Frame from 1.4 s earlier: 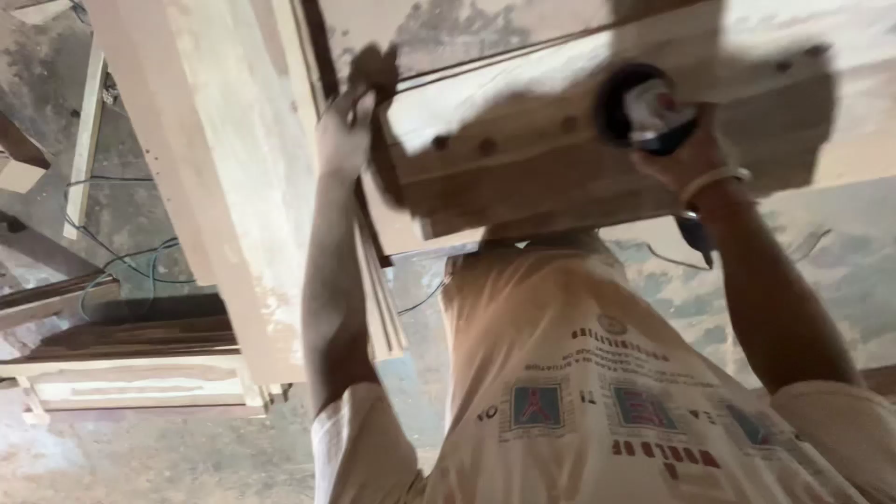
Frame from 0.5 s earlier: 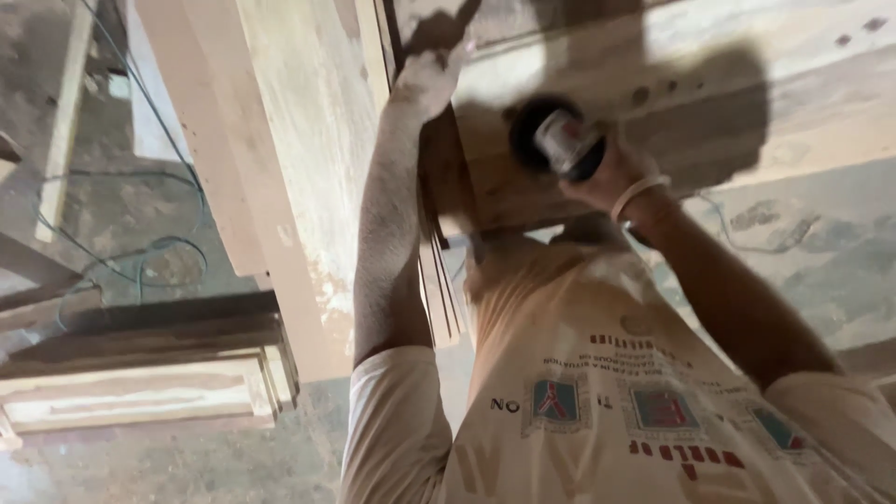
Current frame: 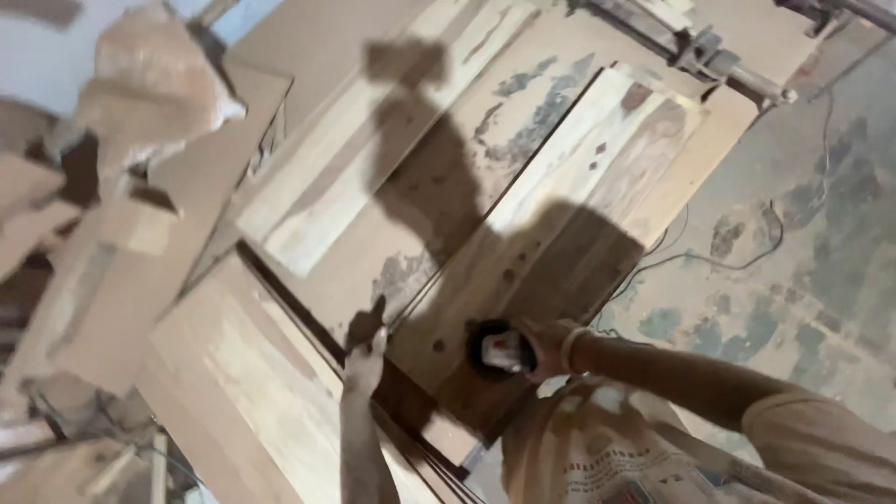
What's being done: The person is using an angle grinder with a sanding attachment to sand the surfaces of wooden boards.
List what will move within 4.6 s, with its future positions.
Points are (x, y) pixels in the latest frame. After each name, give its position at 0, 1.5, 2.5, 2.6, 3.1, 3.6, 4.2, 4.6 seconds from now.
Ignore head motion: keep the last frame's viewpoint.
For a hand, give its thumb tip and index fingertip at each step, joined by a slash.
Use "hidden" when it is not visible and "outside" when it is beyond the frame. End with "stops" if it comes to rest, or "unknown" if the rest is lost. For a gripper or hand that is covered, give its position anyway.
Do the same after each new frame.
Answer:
blue angle grinder with sanding disc: (521, 356) (685, 222) (704, 159) (704, 177) (570, 292) (606, 227) (606, 297) (709, 210)
left hand: (384, 324)/(374, 309) (387, 383)/(369, 381) (379, 418)/(354, 427) (377, 412)/(356, 424) (400, 384)/(384, 400) (413, 367)/(401, 389) (439, 369)/(409, 377) (524, 409)/(495, 372)
right hand: (528, 377)/(509, 320) (675, 241)/(704, 203) (681, 177)/(721, 133) (682, 187)/(728, 150) (580, 325)/(565, 273) (594, 278)/(576, 228) (599, 319)/(607, 270) (682, 226)/(718, 196)

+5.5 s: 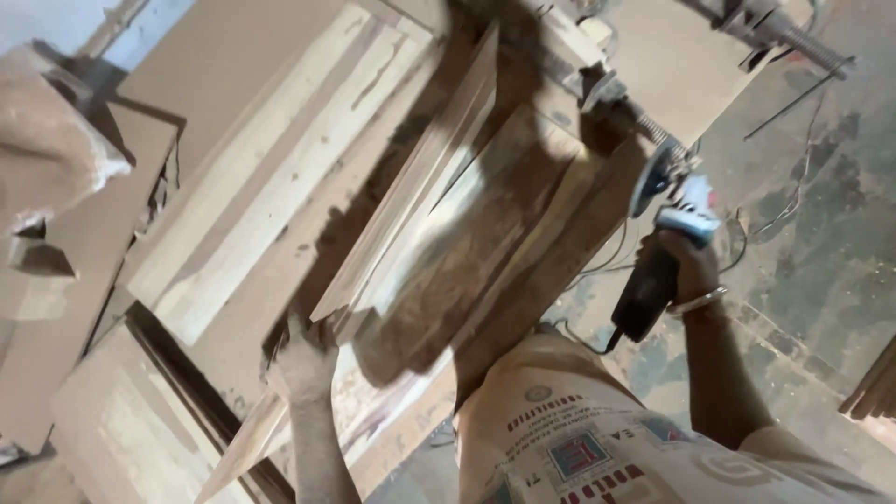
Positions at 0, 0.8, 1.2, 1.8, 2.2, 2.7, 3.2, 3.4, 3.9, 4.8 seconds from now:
blue angle grinder with sanding disc: (675, 238) (652, 240) (664, 241) (649, 230) (634, 209) (603, 221) (732, 295) (776, 316) (847, 333) (826, 278)
striped wooden board with dark knots: (385, 252) (389, 272) (415, 284) (436, 295) (383, 344) (357, 407) (445, 306) (470, 278) outside outside
left hand: (329, 319)/(301, 300) (307, 294)/(294, 311) (343, 308)/(331, 315) (375, 332)/(350, 335) (357, 389)/(341, 407) (350, 482)/(349, 503) unknown
right hand: (665, 233)/(666, 216) (644, 243)/(644, 228) (655, 238)/(651, 218) (645, 232)/(644, 206) (635, 215)/(625, 180) (597, 203)/(590, 204) (715, 292)/(719, 270) (764, 312)/(771, 289) (843, 333)/(853, 315) (850, 316)/(848, 301)

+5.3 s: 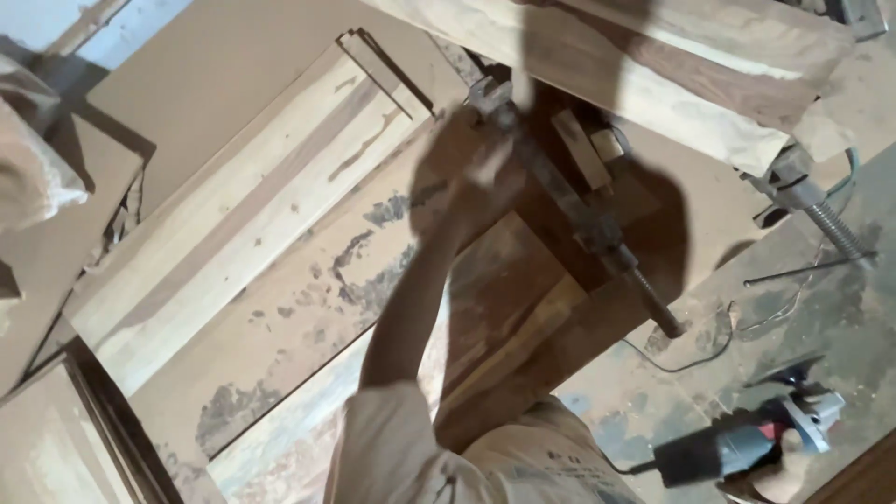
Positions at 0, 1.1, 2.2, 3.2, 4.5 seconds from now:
blue angle grinder with sanding disc: hidden (566, 445) (674, 459) (743, 317) (793, 282)
left hand: (519, 183)/(506, 141) outside outside/(648, 500) outside outside

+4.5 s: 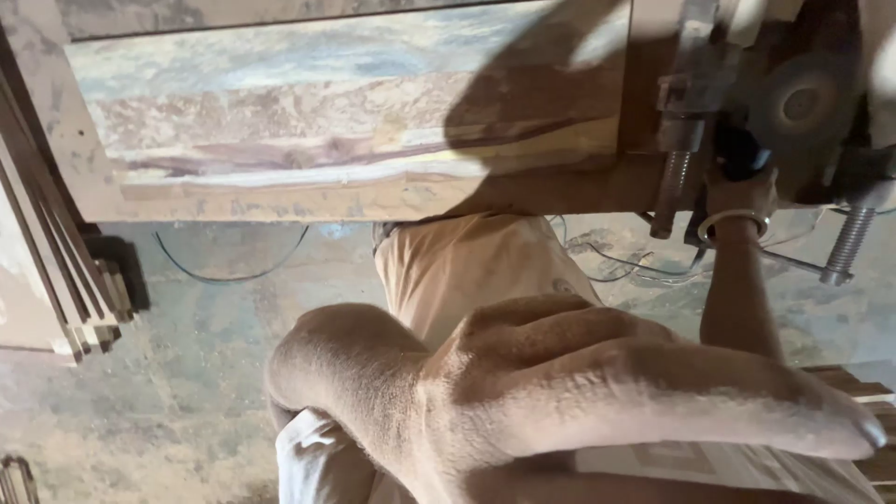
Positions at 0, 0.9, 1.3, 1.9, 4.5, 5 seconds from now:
blue angle grinder with sanding disc: (753, 140) hidden hidden hidden outside outside
stack of dusty wooden boards: (35, 238) (35, 238) (117, 204) (78, 185) (304, 24) outside
left hand: outside/(774, 396) (130, 336)/(133, 325) (109, 364)/(141, 338) (133, 346)/(162, 342) unknown

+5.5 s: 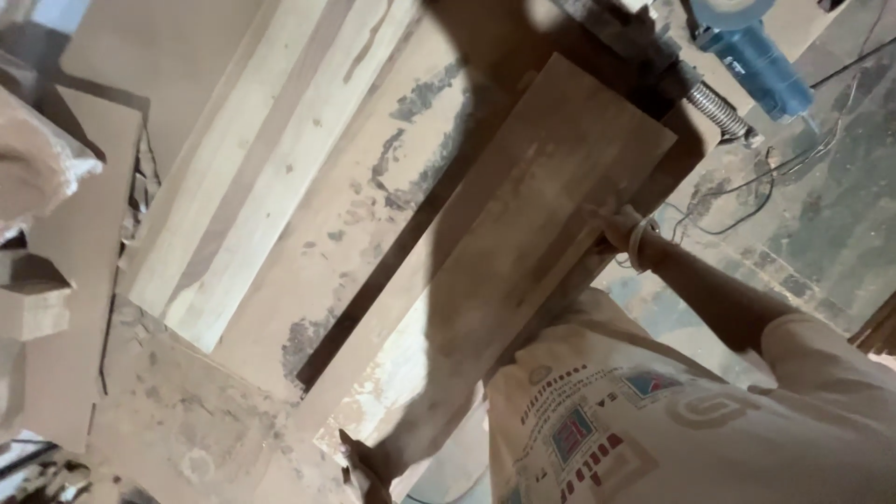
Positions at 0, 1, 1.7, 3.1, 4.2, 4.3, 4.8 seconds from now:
blue angle grinder with sanding disc: (749, 49) (749, 49) (749, 49) (687, 175) (521, 210) (524, 201) (505, 237)
stack of dusty wooden boards: (490, 273) (433, 249) (451, 239) (426, 275) stops
right hand: (586, 210)/(589, 226) (585, 202)/(602, 186) (711, 148)/(725, 133) (677, 194)/(655, 171) (541, 176)/(508, 207) (549, 172)/(511, 197) (501, 252)/(478, 202)

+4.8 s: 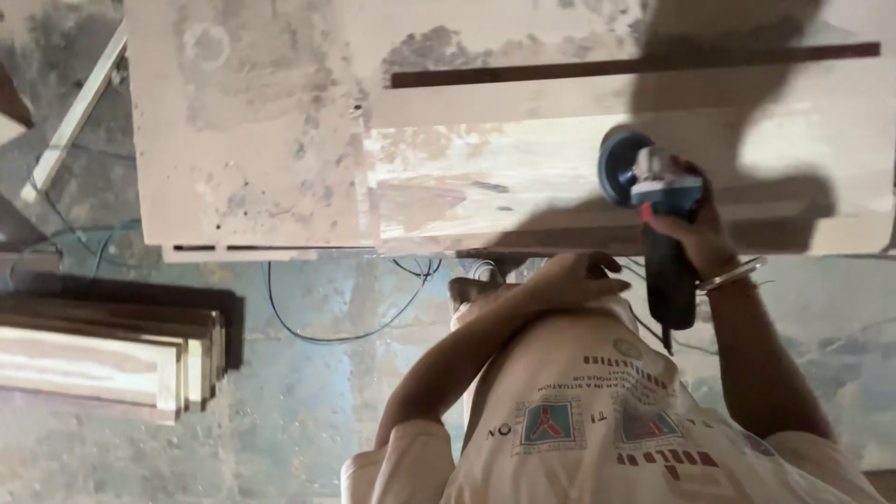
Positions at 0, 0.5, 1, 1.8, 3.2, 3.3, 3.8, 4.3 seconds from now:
blue angle grinder with sanding disc: (665, 210) (502, 170) (646, 166) (700, 164) (539, 155) (495, 159) (513, 149) (551, 170)
left hand: (624, 289)/(613, 273) (370, 260)/(366, 256) (386, 238)/(379, 229) (345, 242)/(352, 242) (419, 251)/(415, 248) (422, 251)/(419, 247) (427, 253)/(422, 250) (429, 254)/(424, 250)
right hand: (655, 216)/(673, 163) (477, 186)/(503, 124) (623, 160)/(662, 123) (676, 160)/(727, 127) (510, 162)/(547, 116) (476, 175)/(502, 119) (489, 164)/(526, 104) (524, 174)/(564, 126)

